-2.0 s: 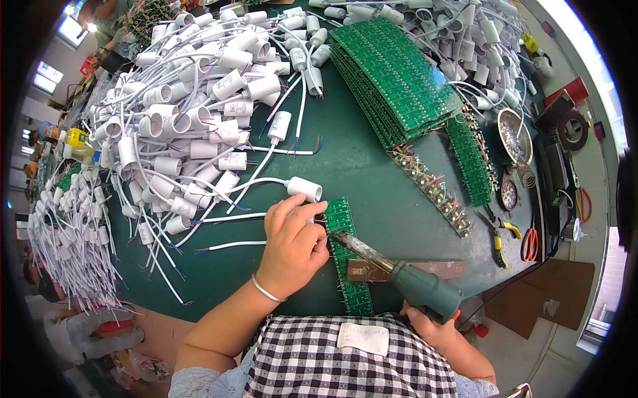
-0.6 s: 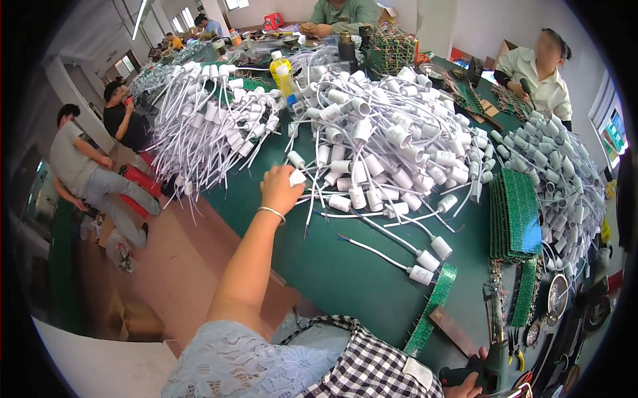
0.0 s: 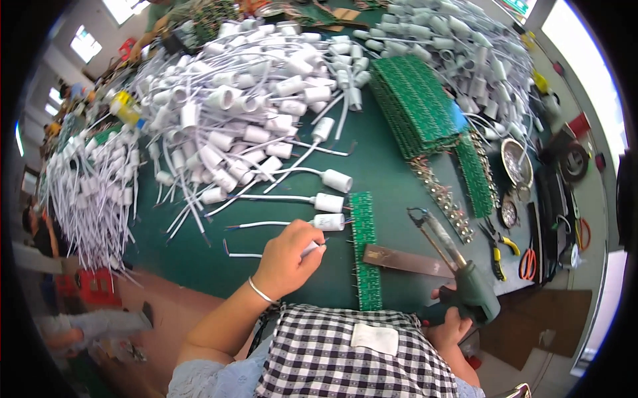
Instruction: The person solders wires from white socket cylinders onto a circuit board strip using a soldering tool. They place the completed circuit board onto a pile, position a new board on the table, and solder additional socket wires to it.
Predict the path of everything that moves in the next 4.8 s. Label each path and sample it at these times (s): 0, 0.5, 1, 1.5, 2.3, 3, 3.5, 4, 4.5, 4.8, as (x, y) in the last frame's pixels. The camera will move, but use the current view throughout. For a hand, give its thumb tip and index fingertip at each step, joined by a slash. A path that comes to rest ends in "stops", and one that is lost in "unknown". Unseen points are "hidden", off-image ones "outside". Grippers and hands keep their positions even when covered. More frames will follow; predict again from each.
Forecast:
green soldering gun: (471, 287) (453, 282) (464, 287) (429, 295) (432, 294) (439, 288) (436, 285) (434, 281) (472, 285) (542, 302)
white socket with wire: (308, 249) (313, 258) (328, 240) (330, 241) (332, 241) (333, 242) (331, 235) (333, 242) (329, 242) (322, 225)
left hand: (321, 250)/(319, 236) (323, 254)/(324, 249) (338, 238)/(337, 237) (338, 239)/(338, 237) unknown
right hand: (450, 308)/(455, 284) (429, 307)/(449, 275) (445, 310)/(457, 280) (415, 316)/(414, 301) (416, 315)/(416, 298) (425, 311)/(423, 295) (425, 309)/(425, 289) (425, 306)/(425, 287) (453, 306)/(463, 277) (523, 304)/(530, 287)

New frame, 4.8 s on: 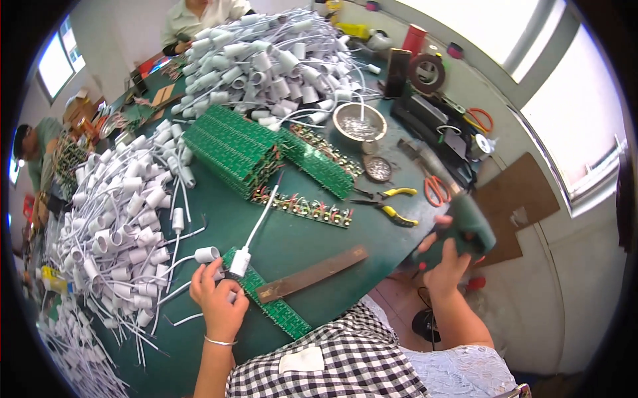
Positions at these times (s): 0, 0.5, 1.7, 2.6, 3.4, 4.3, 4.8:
green soldering gun: (467, 219) (437, 145) (445, 183) (400, 228) (389, 226) (380, 265) (368, 290)
rusty flat metal bar: (313, 275) (313, 275) (313, 275) (315, 277) (287, 260) stops
white socket with wire: (228, 296) (231, 304) (241, 291) hidden hidden (238, 280) (228, 283)
white socket with wire: hidden hidden (145, 319) hidden hidden (237, 306) (240, 314)
left hand: (239, 294)/(236, 294) (239, 299)/(236, 298) (146, 322)/(131, 312) (269, 297)/(260, 287) (243, 293)/(232, 266) (248, 305)/(238, 295) (250, 307)/(247, 303)
right hand: (446, 236)/(445, 216) (429, 159)/(433, 151) (432, 196)/(425, 176) (383, 244)/(375, 233) (387, 254)/(380, 231) (378, 295)/(369, 268) (367, 317)/(356, 293)

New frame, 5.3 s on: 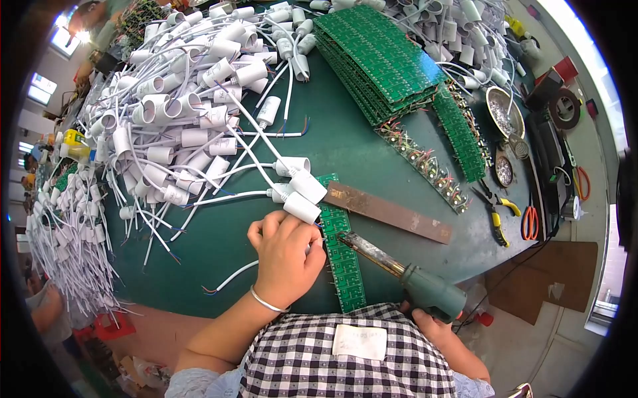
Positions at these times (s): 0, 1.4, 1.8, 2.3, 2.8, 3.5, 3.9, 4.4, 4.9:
green soldering gun: (427, 289) (432, 285) (433, 282) (429, 287) (422, 288) (443, 279) (460, 272) (461, 270) (453, 272)
white socket with wire: (303, 251) (304, 247) (304, 249) (304, 249) (304, 249) (302, 248) (302, 245) (299, 229) (299, 229)
white socket with wire: (176, 195) (176, 195) (176, 195) (176, 195) (176, 195) (176, 195) (176, 195) (174, 193) (218, 257)
left hand: (316, 244)/(315, 243) (316, 241)/(314, 240) (314, 243)/(313, 241) (316, 245)/(314, 240) (316, 245)/(314, 242) (315, 243)/(311, 241) (308, 254)/(304, 231) (181, 205)/(187, 192) (226, 255)/(222, 242)
right hand: (412, 316)/(410, 285) (418, 310)/(416, 281) (416, 310)/(415, 279) (413, 314)/(413, 284) (406, 311)/(405, 294) (422, 312)/(423, 276) (439, 299)/(439, 269) (443, 296)/(444, 267) (436, 301)/(438, 268)

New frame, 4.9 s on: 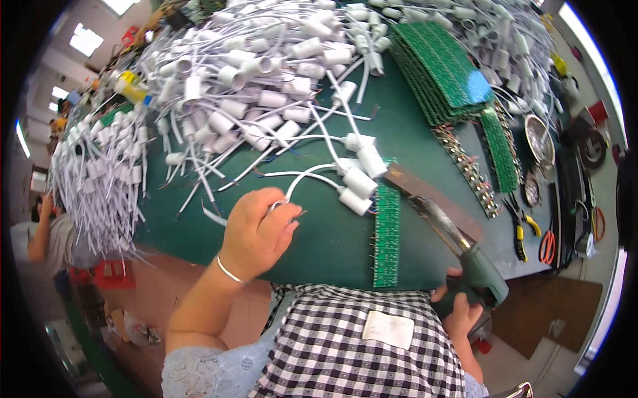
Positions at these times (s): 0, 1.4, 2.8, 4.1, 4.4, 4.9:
green soldering gun: (480, 272) (440, 242) (475, 268) (436, 304) (450, 309) (434, 307)
white socket with wire: (278, 208) (357, 260) (351, 230) stops
left hand: (282, 210)/(285, 195) (374, 261)/(375, 255) (361, 230)/(360, 225) stops
right hand: (461, 295)/(466, 268) (407, 272)/(413, 251) (431, 283)/(435, 269) (423, 312)/(425, 296) (427, 315)/(430, 295) (414, 314)/(426, 293)

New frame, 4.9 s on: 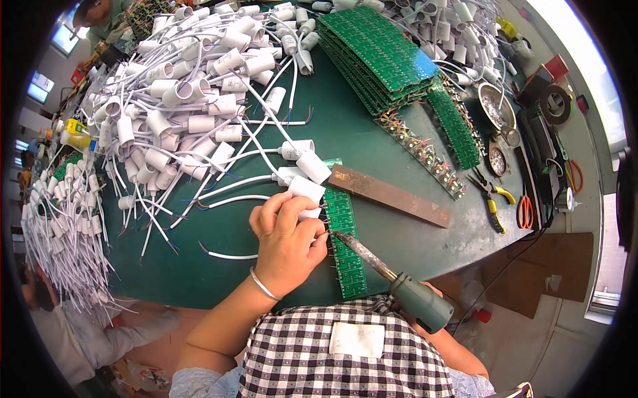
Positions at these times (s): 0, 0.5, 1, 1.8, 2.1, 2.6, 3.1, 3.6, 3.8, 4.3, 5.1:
green soldering gun: (416, 298) (427, 297) (427, 295) (432, 287) (424, 292) (418, 293) (418, 298) (448, 283) (450, 274) (452, 266) (458, 273)
white socket with wire: (308, 242) (309, 241) (308, 243) (304, 228) (306, 225) (306, 225) (308, 225) (319, 222) (318, 222) (312, 225) (301, 230)
left hand: (318, 237)/(317, 235) (319, 237)/(317, 234) (318, 237)/(317, 235) (317, 241)/(317, 238) (318, 241)/(322, 237) (317, 239)/(319, 239) (318, 239)/(320, 238) (331, 238)/(328, 236) (329, 235)/(327, 235) (313, 241)/(311, 232) (227, 214)/(225, 191)
right hand: (396, 309)/(403, 286) (403, 310)/(403, 289) (404, 309)/(404, 289) (411, 302)/(410, 283) (401, 307)/(402, 291) (397, 308)/(398, 294) (399, 314)/(400, 292) (424, 298)/(425, 270) (426, 290)/(423, 266) (430, 284)/(429, 256) (435, 293)/(432, 262)

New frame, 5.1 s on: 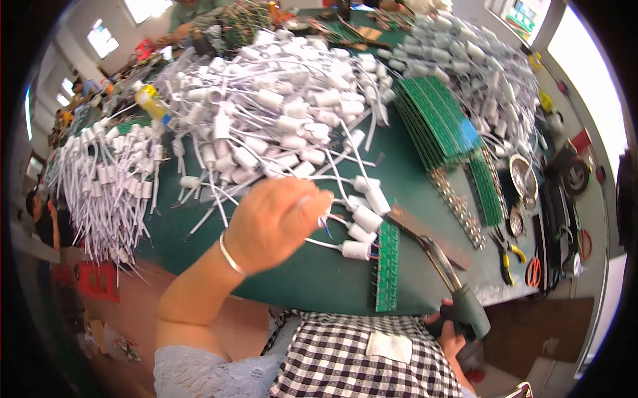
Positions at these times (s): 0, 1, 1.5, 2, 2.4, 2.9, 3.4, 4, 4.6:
green soldering gun: (469, 308) (444, 328) (443, 327) (437, 327) (434, 327) (438, 331) (451, 325) (439, 332) (433, 332)
white socket with wire: (317, 214) (351, 272) (353, 269) (354, 266) (355, 265) (355, 266) (355, 265) (357, 258) (360, 252)
left hand: (313, 217)/(327, 198) (358, 275)/(367, 267) (358, 278)/(366, 271) (359, 271)/(365, 268) (359, 273)/(366, 269) (359, 272)/(366, 269) (359, 272)/(366, 267) (362, 276)/(365, 272) (360, 274)/(361, 272)
right hand: (448, 321)/(448, 299) (423, 340)/(426, 323) (422, 340)/(424, 324) (417, 340)/(419, 324) (415, 340)/(417, 324) (419, 340)/(422, 326) (431, 333)/(431, 319) (418, 340)/(421, 325) (413, 341)/(421, 321)

